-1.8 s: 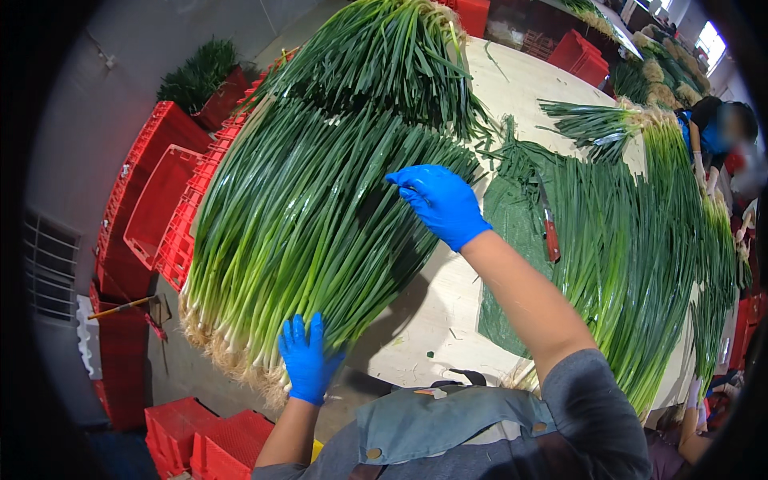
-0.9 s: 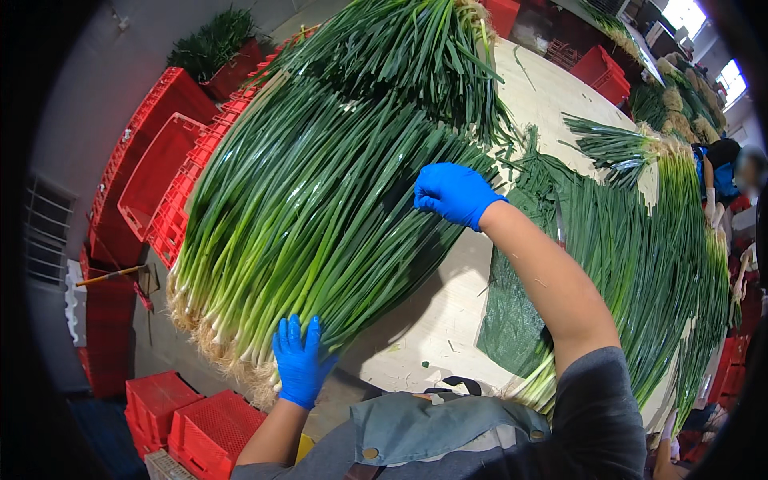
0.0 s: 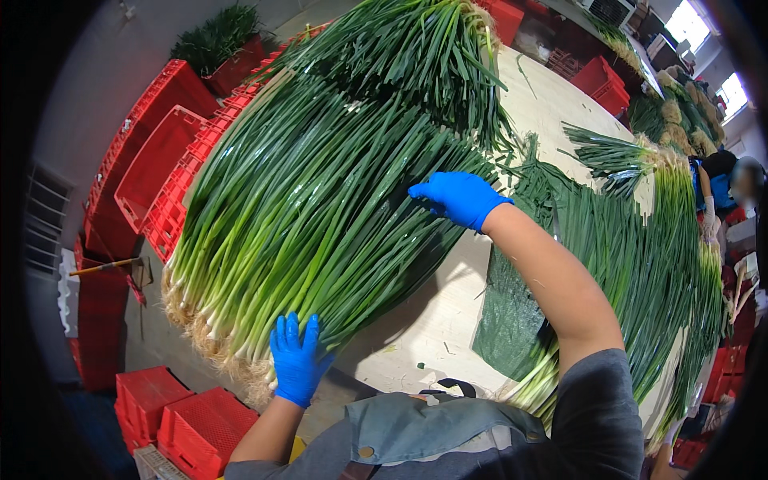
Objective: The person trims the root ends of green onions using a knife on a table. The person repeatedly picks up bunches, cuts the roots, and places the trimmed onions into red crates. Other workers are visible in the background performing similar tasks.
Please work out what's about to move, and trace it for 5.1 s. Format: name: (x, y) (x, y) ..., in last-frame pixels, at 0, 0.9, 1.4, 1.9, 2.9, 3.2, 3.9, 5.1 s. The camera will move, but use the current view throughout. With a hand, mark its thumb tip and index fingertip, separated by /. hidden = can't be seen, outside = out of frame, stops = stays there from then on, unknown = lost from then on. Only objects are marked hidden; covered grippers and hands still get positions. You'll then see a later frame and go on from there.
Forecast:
right hand: (428, 205)/(430, 206) (408, 206)/(412, 204) (467, 162)/(469, 165) (445, 222)/(441, 212) (438, 213)/(410, 173) (433, 211)/(422, 168) (473, 248)/(473, 233) (455, 182)/(459, 139)

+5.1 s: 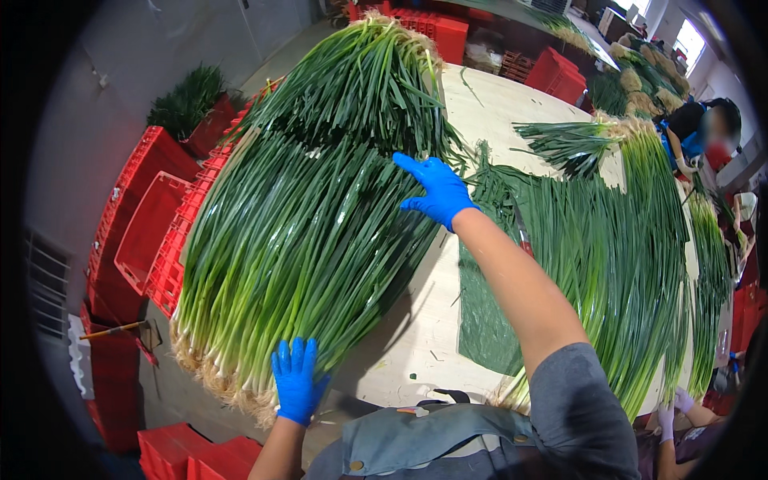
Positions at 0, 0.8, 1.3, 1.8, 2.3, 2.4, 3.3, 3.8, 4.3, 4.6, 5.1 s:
small bunch of green onions: hidden hidden hidden (573, 319) (564, 333) (567, 331) (557, 334) (556, 379) (564, 318) (475, 291) (457, 272)
left hand: (328, 376)/(311, 344) (328, 376)/(309, 343) (323, 394)/(308, 352) (471, 386)/(482, 354) (534, 388)/(521, 348) (532, 385)/(522, 345) (522, 387)/(516, 388) (559, 385)/(566, 387) (570, 306)/(581, 307) (468, 331)/(482, 333) (441, 353)/(446, 351)
right hand: (404, 203)/(399, 165) (493, 296)/(471, 296) (514, 260)/(517, 248) (535, 369)/(558, 343) (538, 406)/(580, 383) (543, 404)/(580, 382) (499, 400)/(502, 394) outside outside/(506, 461) (449, 400)/(442, 384) (499, 262)/(503, 254)

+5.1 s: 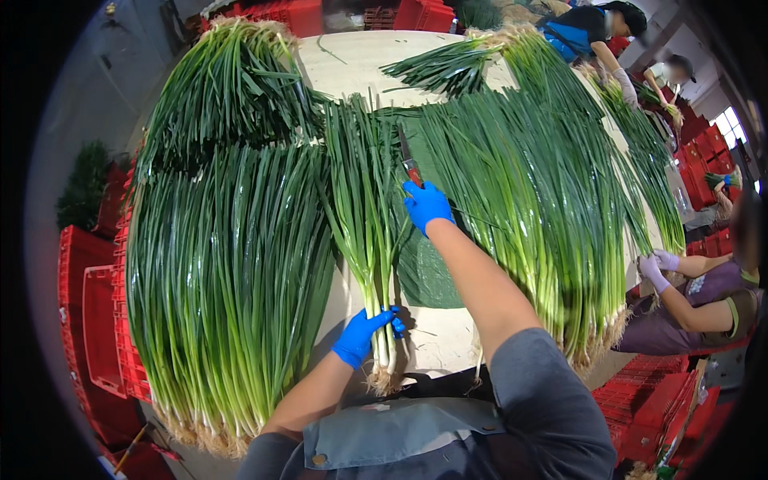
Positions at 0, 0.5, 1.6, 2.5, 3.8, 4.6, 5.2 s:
red-handled knife: (409, 162) (474, 242) (461, 295) stops
small bunch of green onions: (366, 228) (365, 232) (376, 249) (380, 242) (370, 248) (367, 251) (386, 259)
left hand: (390, 314)/(396, 310) (391, 313)/(400, 307) (415, 306)/(408, 301) (437, 313)/(439, 315) (400, 315)/(406, 303) (396, 319)/(388, 306) (398, 324)/(400, 318)
right hand: (409, 202)/(409, 192) (464, 270)/(464, 256) (414, 350)/(420, 341) (453, 366)/(452, 363) (409, 334)/(413, 323) (390, 348)/(396, 327) (408, 348)/(420, 343)

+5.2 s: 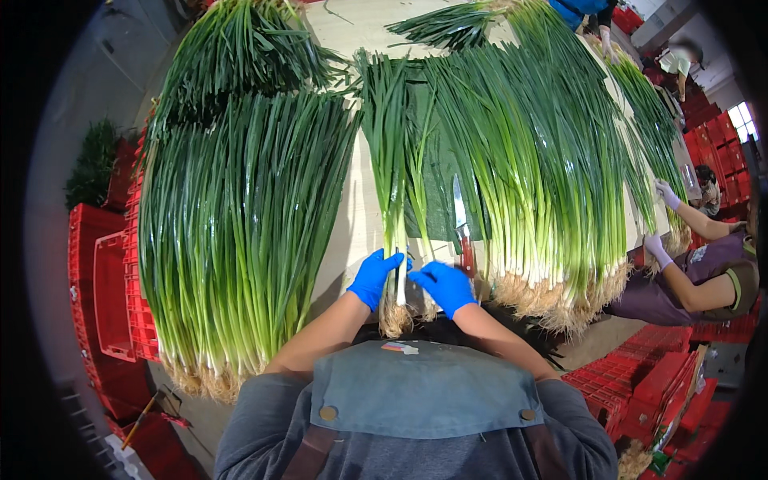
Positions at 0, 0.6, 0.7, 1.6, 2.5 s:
left hand: (402, 256)/(404, 253) (402, 260)/(399, 254) (397, 260)/(390, 249) (515, 255)/(516, 243) (505, 237)/(510, 236)
right hand: (411, 279)/(422, 277) (428, 280)/(430, 266) (449, 267)/(453, 249) (534, 247)/(535, 252) (519, 239)/(529, 231)

